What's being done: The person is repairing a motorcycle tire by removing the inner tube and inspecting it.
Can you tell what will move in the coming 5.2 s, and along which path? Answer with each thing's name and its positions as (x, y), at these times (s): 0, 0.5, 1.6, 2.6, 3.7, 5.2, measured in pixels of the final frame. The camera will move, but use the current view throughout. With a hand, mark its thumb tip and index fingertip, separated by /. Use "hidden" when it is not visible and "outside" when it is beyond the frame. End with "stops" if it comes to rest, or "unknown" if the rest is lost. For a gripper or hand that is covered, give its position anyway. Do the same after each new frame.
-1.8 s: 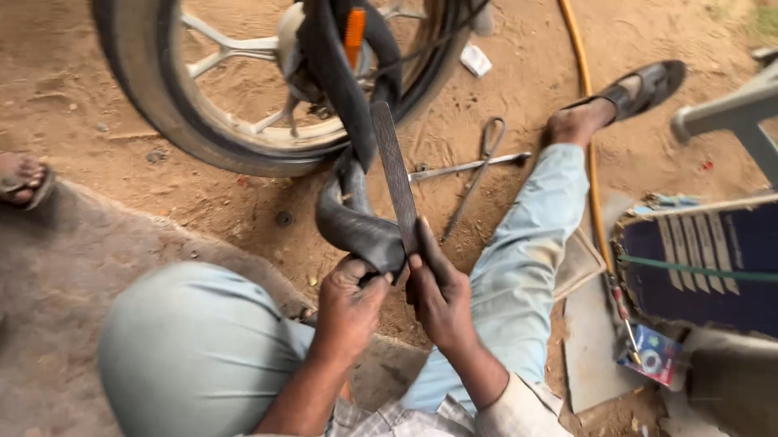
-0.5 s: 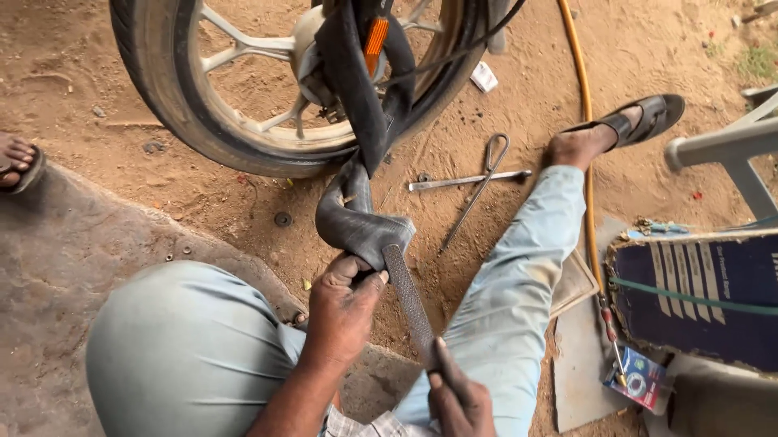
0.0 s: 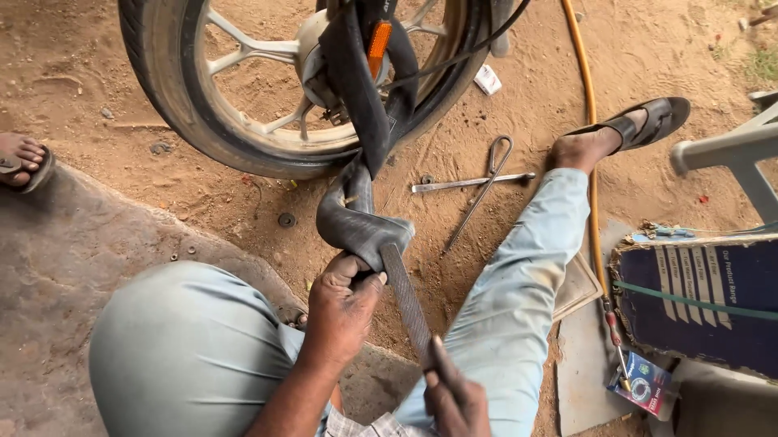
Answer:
flat metal rasp file: (411, 314) (414, 298) (416, 306) (411, 285) (411, 302) (409, 239)
right hand: (429, 366)/(432, 328) (435, 355)/(437, 316) (436, 360)/(439, 323) (433, 341)/(435, 302) (431, 356)/(434, 318) (427, 309)/(430, 271)

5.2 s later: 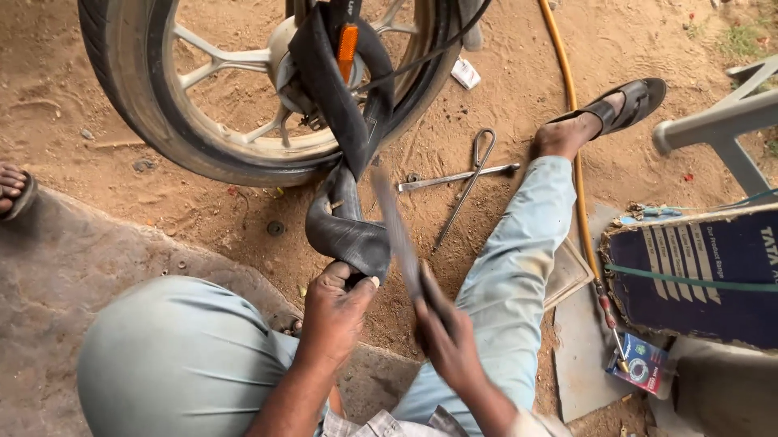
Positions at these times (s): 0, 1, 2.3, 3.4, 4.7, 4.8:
flat metal rasp file: (400, 239) (399, 194) (404, 294) (391, 270) (401, 251) (401, 251)
left hand: (376, 281)/(381, 271) (377, 280)/(382, 268) (377, 280)/(381, 261) (376, 276)/(382, 256) stops
right hand: (420, 308)/(423, 271) (410, 274)/(417, 239) (422, 346)/(425, 308) (412, 330)/(417, 293) (427, 313)/(414, 294) (427, 317)/(415, 291)

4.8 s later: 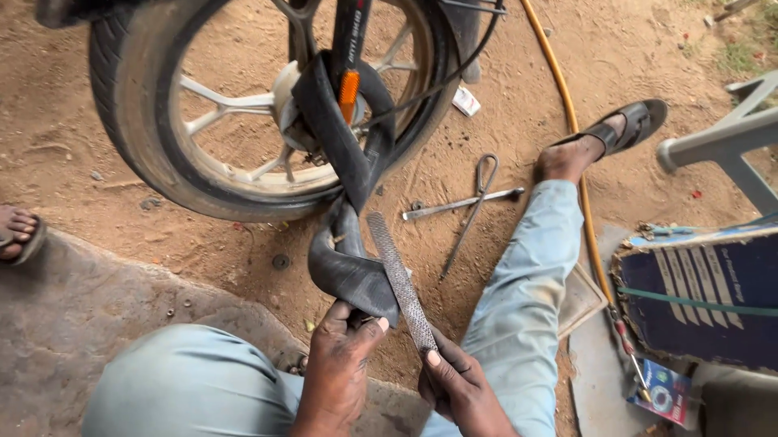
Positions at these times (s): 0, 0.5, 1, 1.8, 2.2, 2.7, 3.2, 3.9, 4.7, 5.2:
flat metal rasp file: (404, 288) (378, 261) (391, 287) (413, 270) (391, 227) (391, 244) (393, 266) (399, 218) (420, 329) (423, 337)
left hand: (382, 320)/(383, 293) (385, 314)/(388, 301) (385, 311)/(388, 302) (393, 317)/(397, 304) (388, 316)/(393, 303) (390, 316)/(393, 301) (391, 313)/(394, 301) (390, 311)/(394, 306) (389, 312)/(391, 295) (389, 311)/(392, 295)
right hand: (431, 356)/(419, 328) (410, 337)/(412, 297) (420, 357)/(421, 318) (435, 343)/(437, 303) (411, 313)/(413, 276) (410, 322)/(414, 284) (418, 345)/(421, 307) (417, 309)/(425, 270) (436, 388)/(438, 351) (440, 396)/(442, 358)

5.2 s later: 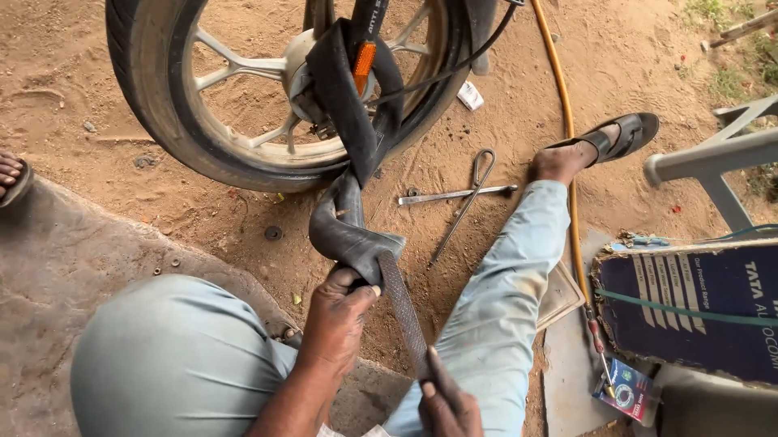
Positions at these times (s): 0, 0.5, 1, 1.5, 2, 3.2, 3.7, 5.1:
flat metal rasp file: (407, 319) (405, 304) (403, 292) (400, 264) (398, 239) (404, 310) (405, 293) (389, 197)
right hand: (423, 375)/(426, 339) (426, 364)/(428, 328) (423, 349)/(425, 314) (419, 331)/(422, 293) (416, 311)/(420, 276) (427, 366)/(428, 330) (425, 352)/(429, 315) (400, 281)/(408, 246)

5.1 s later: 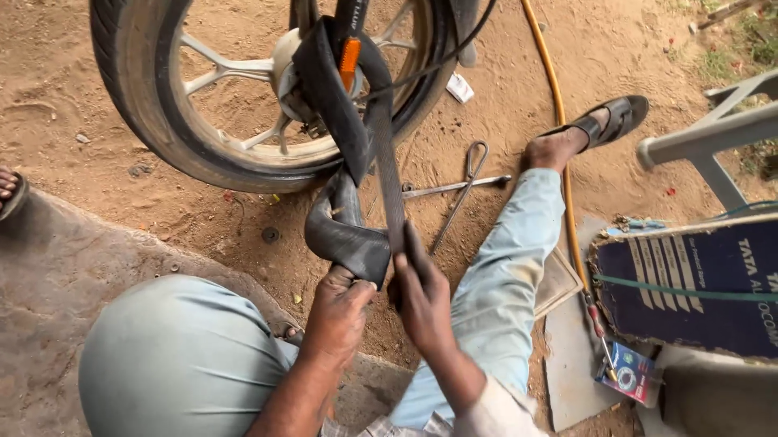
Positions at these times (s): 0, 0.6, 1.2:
flat metal rasp file: (390, 187) (388, 179) (383, 203)

